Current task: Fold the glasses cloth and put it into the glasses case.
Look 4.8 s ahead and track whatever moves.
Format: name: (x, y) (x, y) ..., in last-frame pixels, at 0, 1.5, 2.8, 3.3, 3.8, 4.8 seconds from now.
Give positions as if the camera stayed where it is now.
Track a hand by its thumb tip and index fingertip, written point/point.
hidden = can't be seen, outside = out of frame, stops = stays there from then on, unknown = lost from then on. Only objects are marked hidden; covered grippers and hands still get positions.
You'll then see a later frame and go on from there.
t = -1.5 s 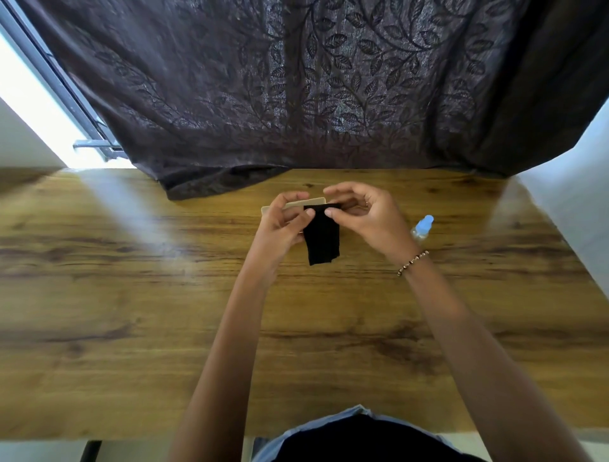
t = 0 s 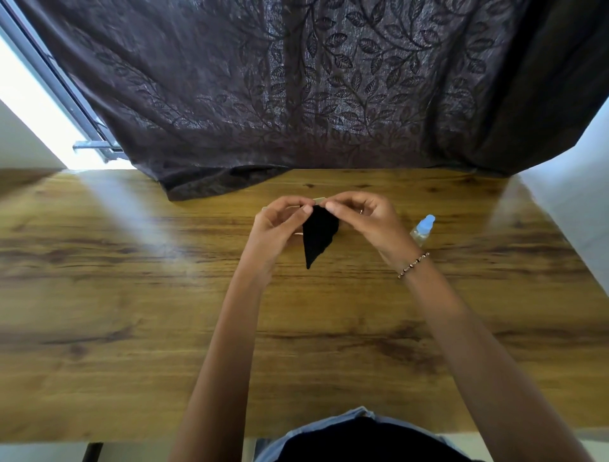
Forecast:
black glasses cloth: (319, 231) (317, 223) (314, 222) (333, 229) (317, 231) (300, 233)
left hand: (309, 205)/(315, 201) (308, 206)/(309, 201) (308, 227)/(309, 210) (253, 213)/(246, 207) (266, 219)/(265, 214) (262, 225)/(261, 215)
right hand: (327, 206)/(321, 203) (323, 211)/(323, 197) (315, 224)/(315, 215) (330, 230)/(330, 224) (316, 232)/(315, 225) (327, 201)/(334, 191)

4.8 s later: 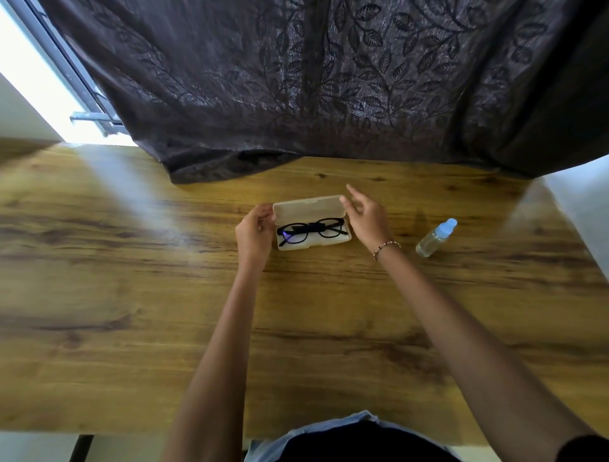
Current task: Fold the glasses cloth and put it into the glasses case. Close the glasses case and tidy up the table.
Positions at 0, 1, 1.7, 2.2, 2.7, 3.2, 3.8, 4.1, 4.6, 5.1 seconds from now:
translucent plastic glasses case: (311, 223) (312, 232) (312, 231) (313, 224) (315, 226) (337, 218) (343, 223) stops
small spray bottle with blue cap: (436, 238) (436, 238) (436, 238) (436, 238) (436, 238) (436, 238) (436, 238) (436, 238) (437, 237) (405, 217)
left hand: (270, 217)/(270, 206) (272, 233)/(277, 221) (286, 236)/(276, 221) (289, 226)/(278, 217) (293, 228)/(286, 217) (316, 220)/(300, 207) (326, 220)/(307, 212) (317, 230)/(297, 216) (315, 239)/(300, 217) (310, 236)/(303, 222)
right hand: (341, 196)/(349, 185) (348, 225)/(336, 219) (334, 225)/(337, 218) (331, 220)/(336, 210) (333, 229)/(338, 214) (354, 216)/(365, 201) (361, 220)/(376, 219) (379, 235)/(387, 234) (420, 247)/(440, 240) (390, 227)/(403, 220)

